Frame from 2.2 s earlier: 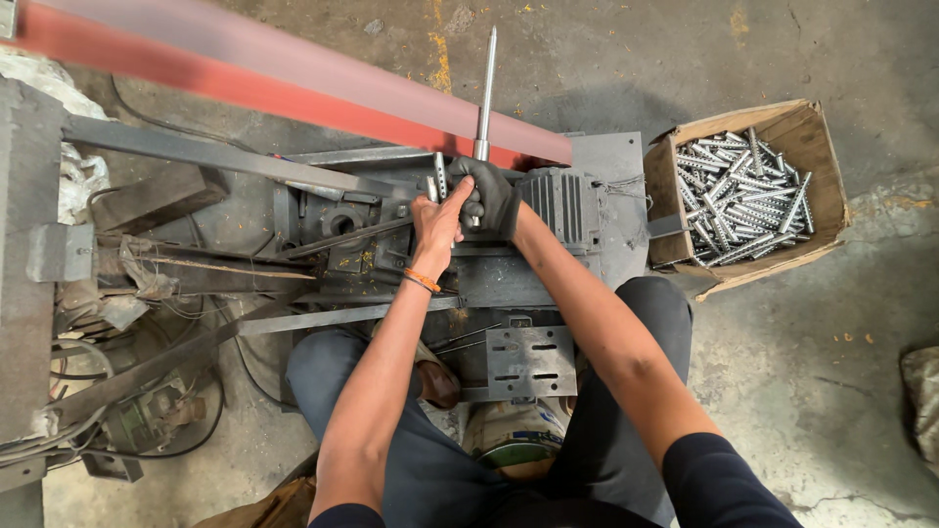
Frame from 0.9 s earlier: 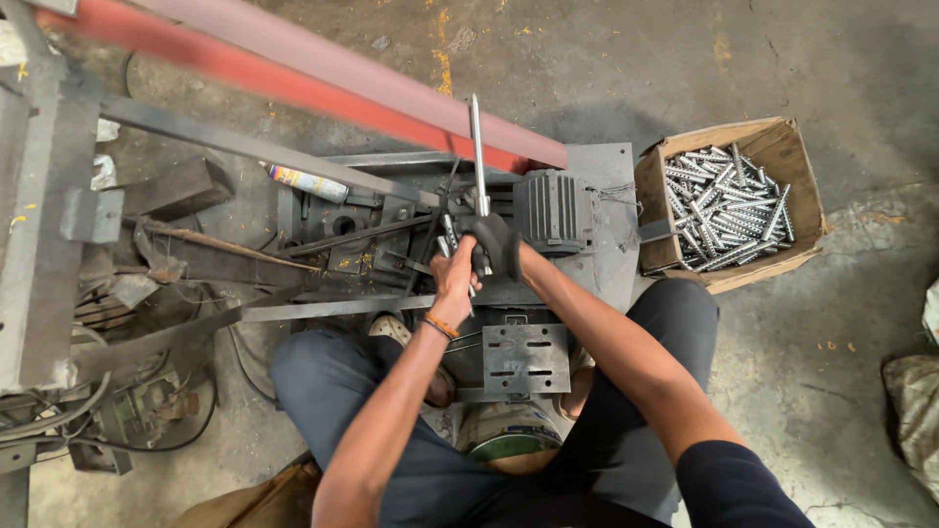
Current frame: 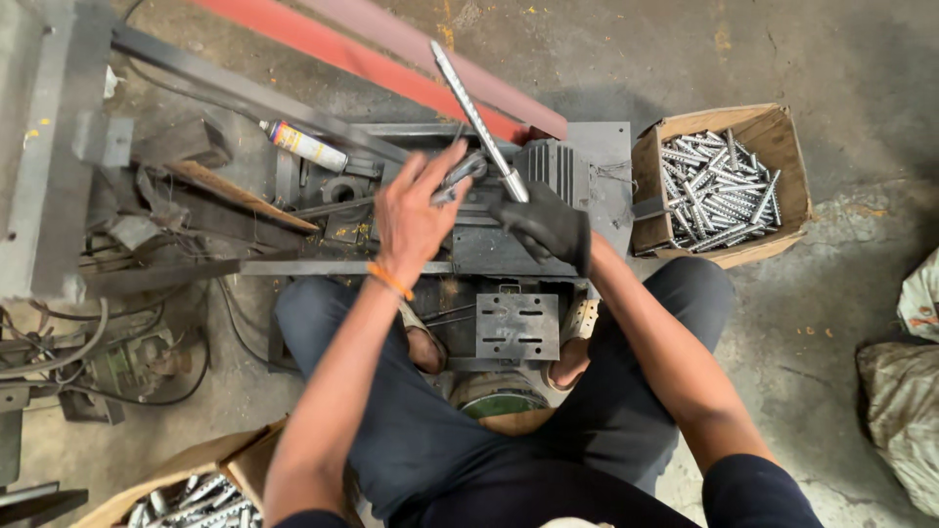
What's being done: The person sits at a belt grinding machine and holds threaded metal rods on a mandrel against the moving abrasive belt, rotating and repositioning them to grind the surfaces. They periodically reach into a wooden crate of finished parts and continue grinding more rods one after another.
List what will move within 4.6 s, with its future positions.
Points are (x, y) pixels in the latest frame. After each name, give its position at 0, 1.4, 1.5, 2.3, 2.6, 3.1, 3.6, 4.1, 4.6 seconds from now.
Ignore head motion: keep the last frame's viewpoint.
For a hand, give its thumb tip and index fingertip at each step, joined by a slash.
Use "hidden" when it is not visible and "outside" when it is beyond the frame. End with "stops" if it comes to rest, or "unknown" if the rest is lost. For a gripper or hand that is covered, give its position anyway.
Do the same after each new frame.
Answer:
steel mandrel rod: (506, 170) (514, 184) (500, 165) (486, 113) (494, 88) (495, 62) (485, 55) (469, 96) (596, 172)
perforated silver metal tube: (456, 88) (499, 133) (487, 117) (486, 71) (497, 45) (499, 19) (488, 11) (463, 48) (623, 99)
perforated silver metal tube: (459, 172) (478, 190) (469, 196) (470, 193) (466, 165) (465, 127) (452, 123) (448, 172) (488, 232)
perforated silver metal tube: (445, 194) (469, 211) (460, 214) (459, 188) (466, 174) (464, 150) (452, 150) (456, 200) (492, 261)
left hand: (457, 191)/(463, 152) (503, 186)/(501, 198) (491, 179)/(482, 204) (472, 142)/(476, 173) (476, 119)/(480, 151) (482, 105)/(479, 132) (475, 105)/(469, 125) (468, 153)/(469, 169) (494, 218)/(501, 221)
right hand: (492, 209)/(504, 222) (498, 206)/(511, 234) (484, 187)/(493, 210) (468, 145)/(472, 163) (473, 120)/(478, 134) (471, 87)/(477, 102) (459, 87)/(474, 102) (454, 135)/(463, 150) (573, 175)/(579, 198)

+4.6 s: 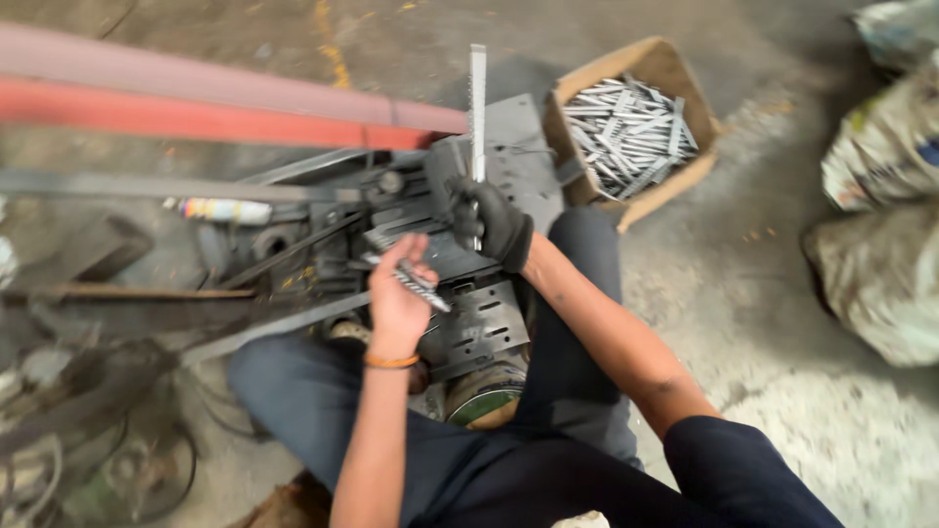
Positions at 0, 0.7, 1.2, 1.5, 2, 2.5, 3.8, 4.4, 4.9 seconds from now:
steel mandrel rod: (478, 173) (490, 273) (442, 259) (405, 199) (376, 170) (379, 157) (374, 160) (364, 154) (364, 136)
perforated silver metal tube: (399, 258) (310, 207) (363, 194) (376, 159) (359, 128) (364, 118) (360, 120) (350, 112) (352, 95)
perforated silver metal tube: (412, 283) (335, 231) (387, 262) (381, 252) (387, 232) (394, 221) (387, 222) (374, 218) (368, 204)
left hand: (400, 244)/(409, 243) (289, 198)/(314, 187) (382, 208)/(402, 204) (381, 207)/(403, 217) (360, 188)/(388, 188) (377, 183)/(398, 182) (370, 187)/(386, 188) (356, 184)/(370, 185) (353, 166)/(363, 171)
right hand: (459, 182)/(471, 201) (507, 322)/(509, 323) (449, 304)/(458, 301) (392, 228)/(407, 244) (365, 199)/(373, 213) (373, 194)/(380, 207) (364, 200)/(371, 213) (370, 211)/(366, 211) (353, 191)/(360, 195)

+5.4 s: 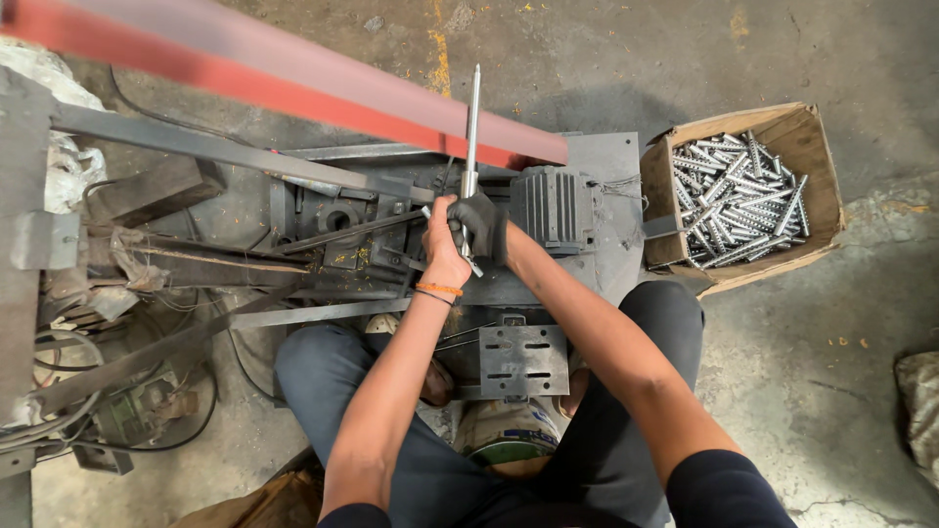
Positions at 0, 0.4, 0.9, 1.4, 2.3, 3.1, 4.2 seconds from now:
steel mandrel rod: (469, 169) (472, 150) (473, 133) (476, 127) (480, 128) (450, 142) (488, 393)
perforated silver metal tube: (474, 122) (476, 103) (478, 86) (478, 80) (485, 81) (445, 90) (347, 267)
perforated silver metal tube: (452, 242) (454, 224) (454, 207) (458, 203) (436, 223) (409, 249) (347, 309)
left hand: (447, 195)/(456, 203) (450, 180)/(457, 191) (453, 158)/(456, 176) (457, 149)/(461, 171) (423, 188)/(453, 206) (371, 192)/(395, 225) (327, 260)/(370, 268)
right hand: (441, 220)/(446, 224) (442, 197)/(449, 200) (443, 179)/(453, 179) (450, 176)/(463, 179) (453, 161)/(462, 178) (427, 178)/(438, 190) (516, 435)/(510, 455)

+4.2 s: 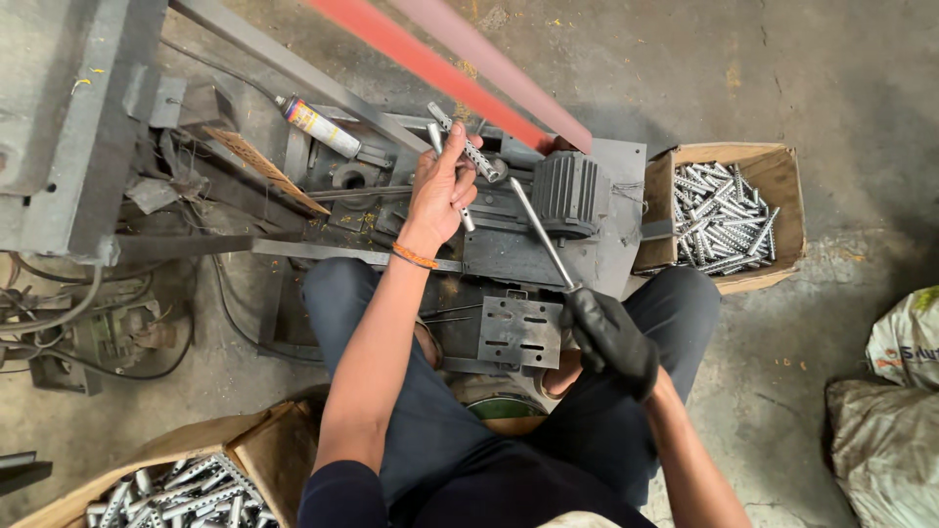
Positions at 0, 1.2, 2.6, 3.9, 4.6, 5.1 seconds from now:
steel mandrel rod: (559, 267) (528, 155) (549, 79) (542, 74) (533, 143) (597, 202)
perforated silver metal tube: (462, 141) (528, 110) (559, 39) (555, 32) (539, 98) (617, 137)
perforated silver metal tube: (452, 179) (507, 208) (523, 135) (508, 128) (506, 204) (531, 263)
left hand: (453, 127)/(477, 149) (525, 164)/(525, 189) (544, 96)/(540, 112) (532, 92)/(524, 112) (524, 165)/(524, 181) (540, 215)/(542, 232)
right hand: (585, 295)/(566, 325) (508, 182)/(512, 196) (526, 109)/(522, 121) (515, 109)/(515, 119) (509, 192)/(508, 186) (569, 222)/(563, 238)

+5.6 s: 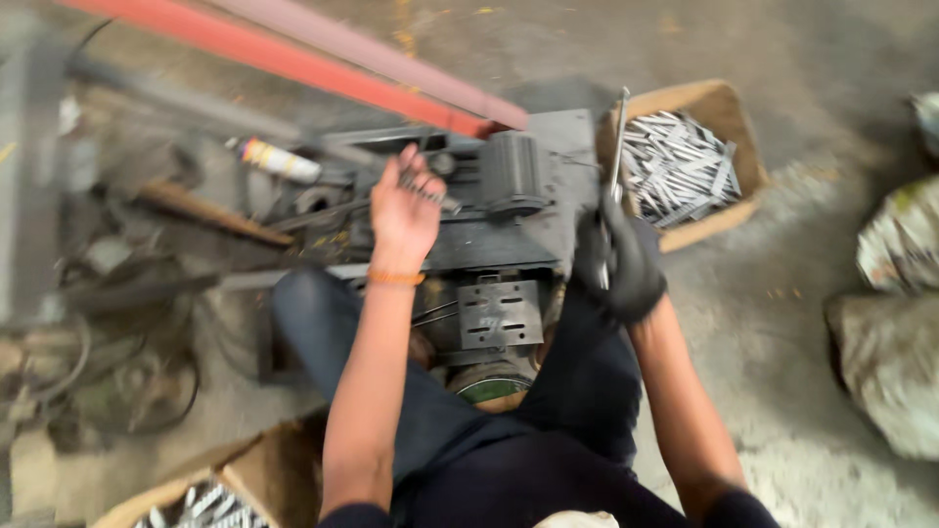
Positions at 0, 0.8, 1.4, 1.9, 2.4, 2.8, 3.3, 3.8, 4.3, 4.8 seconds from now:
steel mandrel rod: (613, 191) (486, 206) (430, 132) (440, 128) (444, 130) (441, 130) (432, 113) (441, 96) (441, 82) (440, 66)
perforated silver metal tube: (424, 189) (459, 143) (421, 90) (433, 87) (440, 89) (437, 88) (430, 73) (440, 55) (441, 42) (442, 25)
left hand: (391, 156)/(409, 151) (468, 138)/(489, 143) (431, 147)/(445, 154) (439, 144)/(449, 150) (443, 148)/(451, 154) (439, 146)/(448, 152) (428, 131)/(437, 138) (435, 113)/(441, 123) (433, 100)/(440, 113) (433, 83)/(439, 96)
right hand: (605, 236)/(598, 236) (473, 238)/(484, 256) (429, 174)/(432, 185) (440, 183)/(436, 175) (447, 191)/(437, 179) (443, 192)/(432, 181) (436, 177)/(423, 163) (424, 135)/(427, 141) (421, 122)/(425, 129) (419, 111)/(421, 108)

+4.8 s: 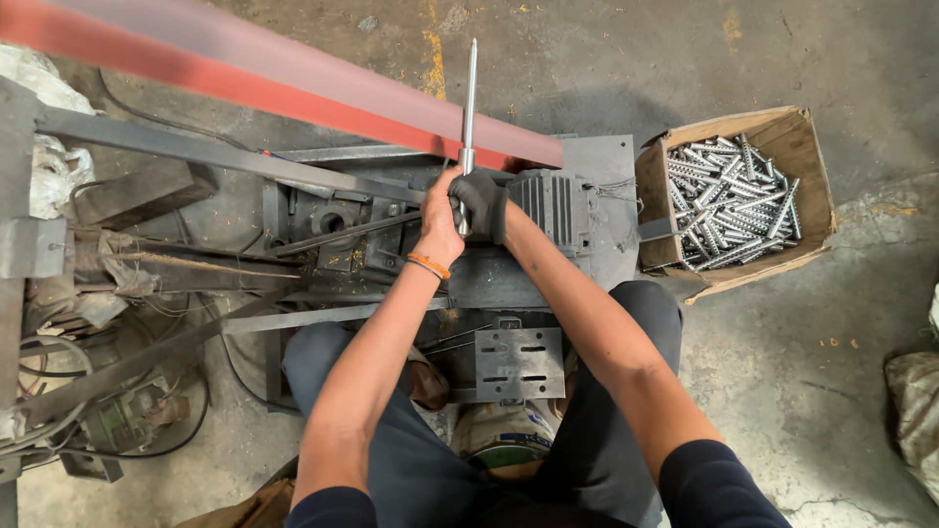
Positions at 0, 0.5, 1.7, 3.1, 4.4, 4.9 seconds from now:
steel mandrel rod: (467, 145) (464, 136) (461, 135) (479, 212) (537, 377) (543, 449)
perforated silver metal tube: (471, 97) (466, 87) (466, 83) (477, 166) (423, 294) (390, 306)
left hand: (457, 166)/(463, 176) (454, 156)/(451, 177) (450, 155)/(449, 174) (460, 235)/(472, 241) (339, 344)/(345, 315) (391, 297)/(416, 292)
right hand: (438, 199)/(441, 193) (438, 185)/(450, 191) (436, 165)/(442, 183) (453, 273)/(451, 262) (550, 433)/(564, 413) (570, 518)/(563, 494)

